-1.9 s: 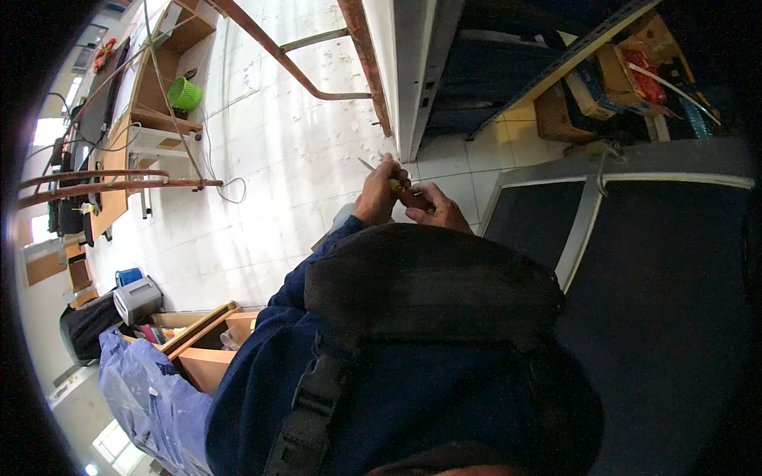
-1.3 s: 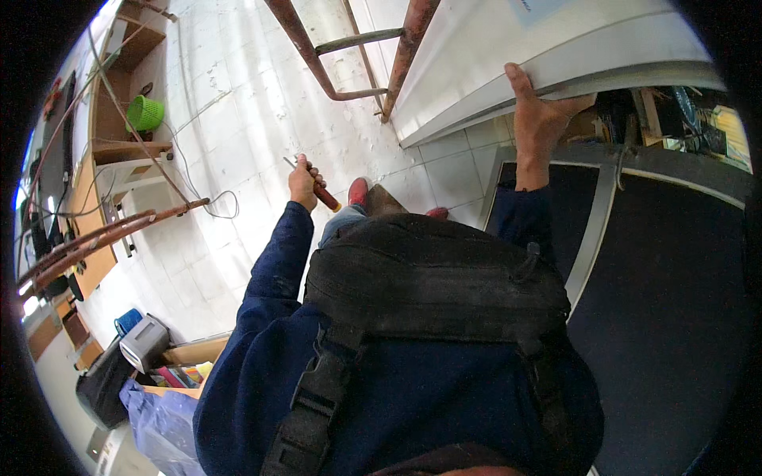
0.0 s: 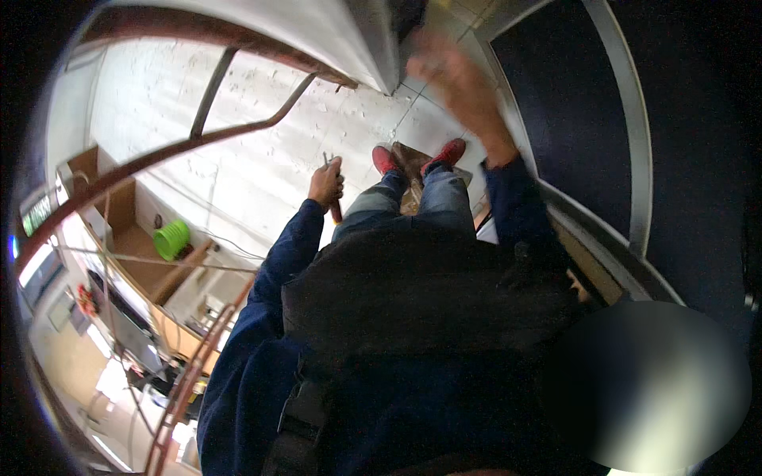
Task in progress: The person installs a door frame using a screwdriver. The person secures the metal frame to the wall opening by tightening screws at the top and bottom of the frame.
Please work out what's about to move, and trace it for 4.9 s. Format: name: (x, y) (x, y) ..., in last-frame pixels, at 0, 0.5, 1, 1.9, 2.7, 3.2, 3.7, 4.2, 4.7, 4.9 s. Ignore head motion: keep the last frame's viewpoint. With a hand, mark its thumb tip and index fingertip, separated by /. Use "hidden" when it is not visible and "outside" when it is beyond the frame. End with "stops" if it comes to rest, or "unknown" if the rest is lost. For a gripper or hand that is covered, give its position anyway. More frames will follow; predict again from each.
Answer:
red and yellow screwdriver: (333, 200) (418, 156) (423, 165) (451, 126) (415, 96) stops
bunch of long metal screws: (325, 158) (366, 138) (396, 125) hidden hidden hidden hidden hidden hidden hidden
left hand: (338, 159)/(338, 174) (418, 130)/(419, 147) (405, 124)/(390, 133) (390, 100)/(389, 96) (404, 93)/(407, 95) (401, 91)/(402, 96) stops
right hand: (405, 79)/(419, 43) (418, 174)/(418, 172) (419, 172)/(414, 180) (452, 130)/(455, 128) (419, 99)/(422, 97) (415, 112)/(416, 109) (416, 109)/(419, 101) (410, 113)/(414, 108) (414, 110)/(415, 105) (412, 105)/(414, 95)

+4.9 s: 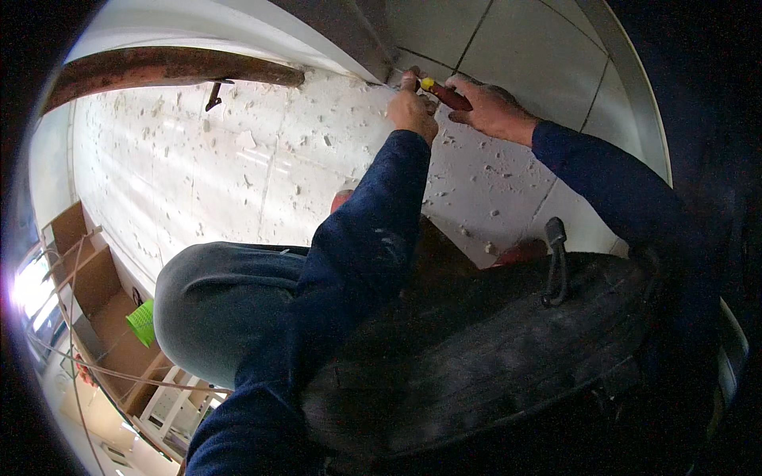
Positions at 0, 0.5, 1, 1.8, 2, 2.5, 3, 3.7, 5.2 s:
red and yellow screwdriver: (435, 88) (433, 86) (445, 78) (419, 97) (431, 78) (408, 76) (418, 63) (402, 77) (435, 83)
right hand: (445, 107)/(445, 81) (425, 87)/(441, 98) (438, 87)/(445, 82) (401, 74)/(407, 93) (410, 67)/(418, 82) (400, 76)/(404, 94) (396, 71)/(396, 85) (391, 79)/(393, 97) (435, 92)/(445, 102)

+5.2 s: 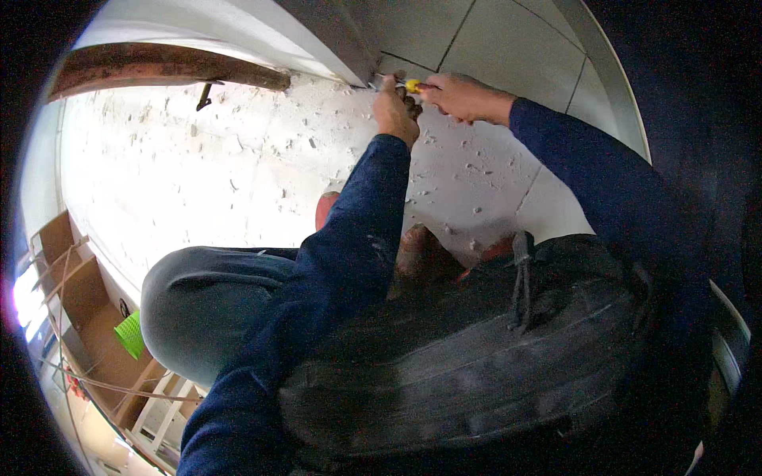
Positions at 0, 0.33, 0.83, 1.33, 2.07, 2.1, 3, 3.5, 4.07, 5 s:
red and yellow screwdriver: (417, 87) (395, 84) (388, 84) (391, 90) (423, 83) (418, 84) (422, 88) (424, 90) (444, 93) (470, 78)
bunch of long metal screws: (374, 86) hidden hidden hidden (377, 87) (372, 88) (376, 80) (379, 86) (381, 123) (357, 145)
left hand: (386, 77)/(402, 76) (376, 70)/(391, 70) (378, 75)/(389, 88) (383, 81)/(397, 87) (397, 78)/(409, 75) (396, 79)/(407, 76) (398, 79)/(407, 90) (396, 82)/(407, 92) (393, 120)/(382, 119) (452, 103)/(452, 104)
right hand: (417, 95)/(426, 104) (389, 90)/(399, 110) (385, 81)/(387, 99) (385, 93)/(385, 115) (422, 92)/(424, 88) (420, 92)/(423, 89) (425, 97)/(423, 83) (418, 85)/(435, 103) (445, 103)/(458, 100) (503, 103)/(513, 107)

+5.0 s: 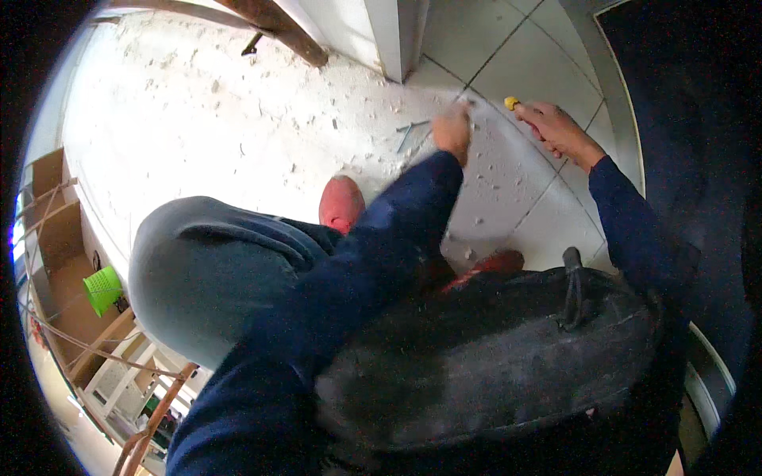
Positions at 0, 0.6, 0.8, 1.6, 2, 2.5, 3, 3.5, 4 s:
red and yellow screwdriver: (516, 107) (533, 122) (532, 129) (490, 100) (477, 100) (446, 90) (450, 83) (440, 93) (461, 87)
left hand: (488, 126)/(486, 127) (508, 122)/(509, 120) (508, 123)/(510, 115) (480, 88)/(495, 91) (457, 83)/(473, 80) (437, 76)/(462, 74) (444, 88)/(460, 85) (439, 86)/(454, 88) (448, 96)/(469, 91)
right hand: (538, 135)/(544, 142) (536, 133)/(523, 118) (536, 134)/(527, 127) (495, 108)/(501, 118) (471, 88)/(473, 101) (436, 82)/(440, 89) (447, 75)/(442, 78) (445, 83)/(438, 87) (465, 80)/(455, 81)

